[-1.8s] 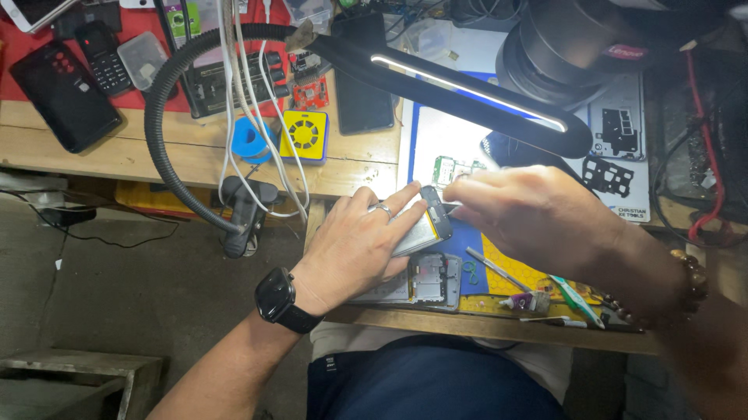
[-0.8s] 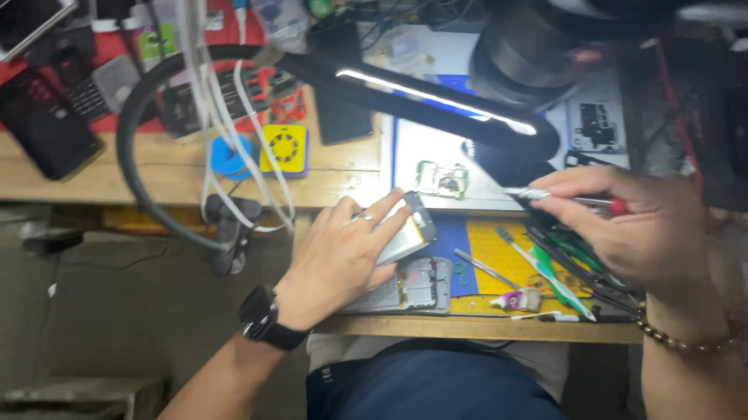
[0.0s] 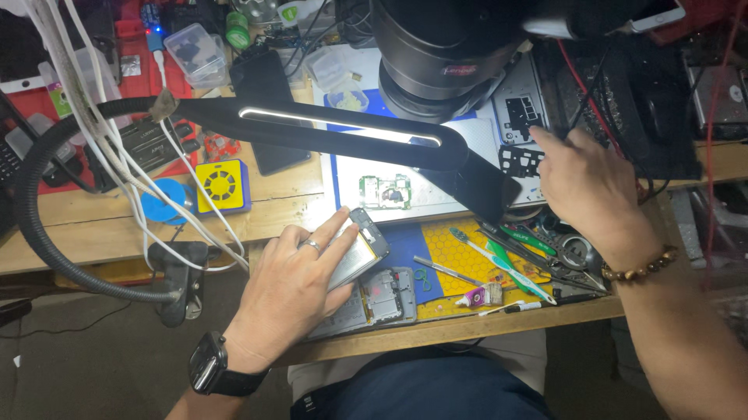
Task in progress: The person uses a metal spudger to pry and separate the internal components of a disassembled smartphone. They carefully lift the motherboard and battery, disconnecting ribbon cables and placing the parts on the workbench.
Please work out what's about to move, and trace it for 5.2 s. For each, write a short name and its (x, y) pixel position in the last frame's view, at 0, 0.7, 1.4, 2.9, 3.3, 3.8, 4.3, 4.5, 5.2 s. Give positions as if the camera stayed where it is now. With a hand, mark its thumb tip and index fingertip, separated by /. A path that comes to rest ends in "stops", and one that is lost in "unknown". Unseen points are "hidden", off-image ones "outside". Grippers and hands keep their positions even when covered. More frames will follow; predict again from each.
precision screwdriver with red cap: (559, 167) (528, 179) (412, 253) hidden (400, 245) (403, 246) (508, 213) (482, 227) (406, 263)
right hand: (544, 164)/(536, 130) (538, 185)/(532, 167) (416, 264)/(416, 250) (401, 261)/(385, 245) (403, 262)/(388, 242) (415, 270)/(395, 244) (500, 220)/(501, 212) (490, 234)/(496, 234) (384, 252)/(384, 246)

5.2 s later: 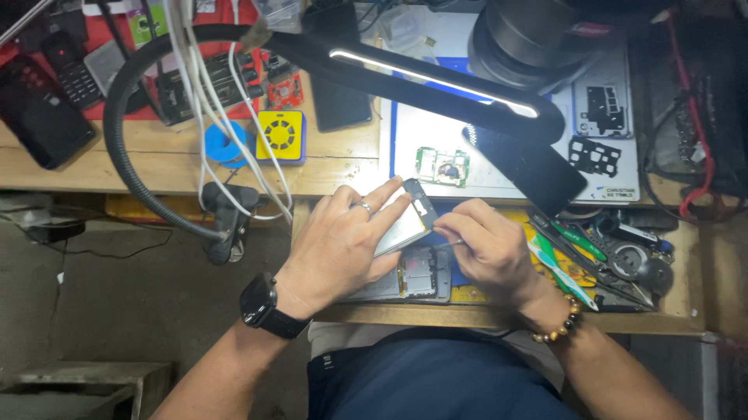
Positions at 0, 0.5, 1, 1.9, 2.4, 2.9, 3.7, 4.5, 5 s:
precision screwdriver with red cap: (458, 241) (650, 134) (544, 223) (489, 242) (471, 238) (464, 213) hidden (464, 226) (650, 177)
right hand: (436, 227)/(438, 221) (616, 122)/(622, 123) (542, 243)/(542, 210) (474, 251)/(472, 235) (461, 247)/(468, 239) (460, 235)/(474, 220) (453, 234)/(472, 226) (466, 250)/(459, 227) (632, 175)/(639, 161)

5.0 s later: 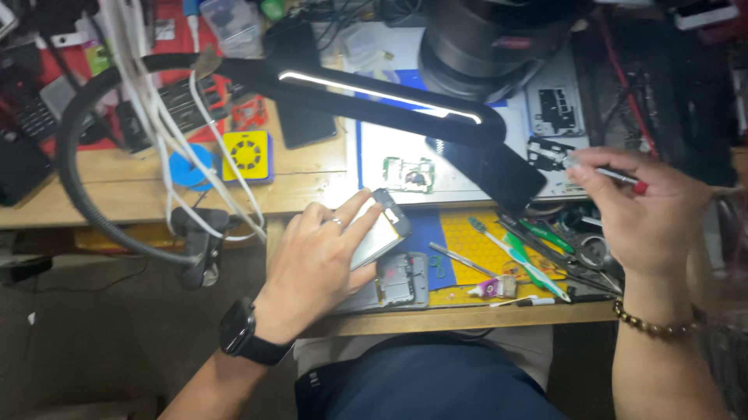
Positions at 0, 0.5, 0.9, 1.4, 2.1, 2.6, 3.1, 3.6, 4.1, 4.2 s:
opened smartphone with exposed battery: (370, 239) (370, 238) (370, 240) (371, 240) (369, 241) (377, 264) (389, 280) stops
precision screwdriver with red cap: (598, 170) (595, 156) (589, 148) (581, 138) (595, 164) (462, 244) (458, 251) (470, 254) stops
left hand: (370, 269)/(377, 208) (373, 266)/(376, 207) (371, 267)/(375, 207) (369, 266)/(377, 208) (370, 270)/(375, 208) (383, 297)/(392, 239) (394, 307)/(408, 260) (403, 318)/(412, 266) (404, 315)/(409, 262) (405, 314)/(408, 260)
right hand: (583, 169)/(588, 156) (589, 155)/(593, 152) (572, 154)/(566, 122) (581, 152)/(576, 123) (594, 145)/(577, 133) (437, 249)/(433, 237) (434, 260)/(434, 247) (449, 265)/(438, 254) stops

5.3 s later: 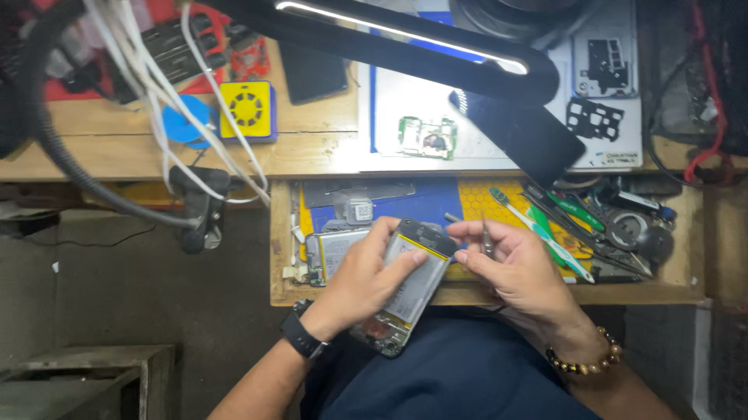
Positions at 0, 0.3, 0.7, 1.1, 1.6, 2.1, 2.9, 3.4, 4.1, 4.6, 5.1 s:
precision screwdriver with red cap: (487, 246) (568, 228) (570, 241) (573, 253) (576, 269) stops
metal tweezers: hidden hidden hidden hidden hidden (623, 246) (619, 247) (590, 224) (484, 259) (468, 252) (463, 248)
green and white toothbrush: (541, 234) (541, 234) (541, 234) (541, 234) (572, 219) (550, 233) stops
left hand: (422, 254)/(412, 230) (414, 257)/(415, 240) (408, 251)/(418, 241) (411, 253)/(417, 240) (408, 251)/(418, 237) (409, 254)/(418, 241) (412, 253)/(418, 241) (408, 250)/(416, 238) (406, 246)/(414, 232) (402, 243)/(408, 227) (399, 243)/(403, 227)
right hand: (462, 253)/(452, 231) (560, 242)/(558, 201) (533, 264)/(542, 250) (515, 248)/(522, 234) (476, 248)/(483, 232) (621, 252)/(630, 247) (616, 249)/(624, 239) (591, 224)/(604, 224) (494, 268)/(494, 255) (485, 269)/(477, 250) (471, 259)/(465, 245)

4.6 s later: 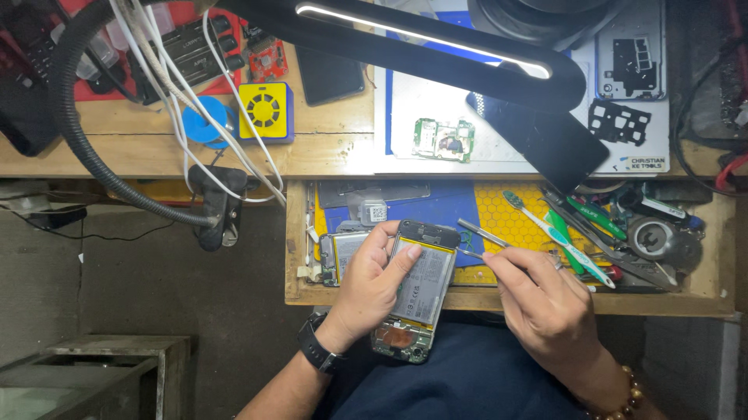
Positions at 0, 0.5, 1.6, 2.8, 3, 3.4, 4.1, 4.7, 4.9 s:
opened smartphone with exposed battery: (415, 291) (417, 293) (434, 295) (439, 238) (451, 313) (442, 346) (444, 339) stops
metal tweezers: (483, 258) (478, 253) (459, 226) hidden hidden (483, 259) (477, 242) stops
small black phone speaker cover: (429, 234) (429, 234) (429, 234) hidden hidden (452, 276) (465, 277) (472, 275) (471, 278)
left hand: (415, 247)/(422, 231) (412, 247)/(416, 230) (435, 251)/(434, 234) (451, 250)/(444, 204) (446, 279)/(442, 235) (450, 297)/(451, 255) (455, 295)/(455, 256) stops
right hand: (500, 275)/(493, 256) (486, 265)/(479, 250) (465, 238)/(461, 219) unknown

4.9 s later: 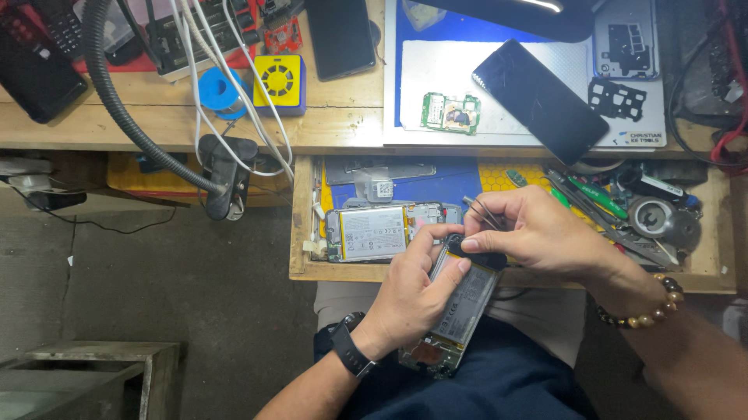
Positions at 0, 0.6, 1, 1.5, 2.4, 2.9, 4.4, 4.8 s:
opened smartphone with exposed battery: (453, 306) (451, 303) (444, 302) (436, 304) (434, 305) (429, 304) (437, 297) (437, 297)
metal tweezers: (484, 212) (481, 212) (483, 219) (481, 248) (537, 225) hidden (502, 243) (475, 245)
small black phone speaker cover: (477, 251) (469, 247) (457, 242) (451, 243) (515, 234) (546, 182) (617, 59) (617, 59)
left hand: (465, 261)/(462, 229) (454, 255)/(454, 218) (448, 250)/(450, 221) (444, 251)/(442, 223) (438, 264)/(430, 221) (433, 262)/(426, 220) (444, 267)/(437, 217) (445, 267)/(437, 216)
right hand: (465, 245)/(470, 246) (460, 241)/(464, 240) (456, 242)/(457, 227) (465, 260)/(465, 234) (513, 243)/(504, 222) (528, 193)/(527, 177) (477, 247)/(471, 232) (450, 247)/(448, 236)

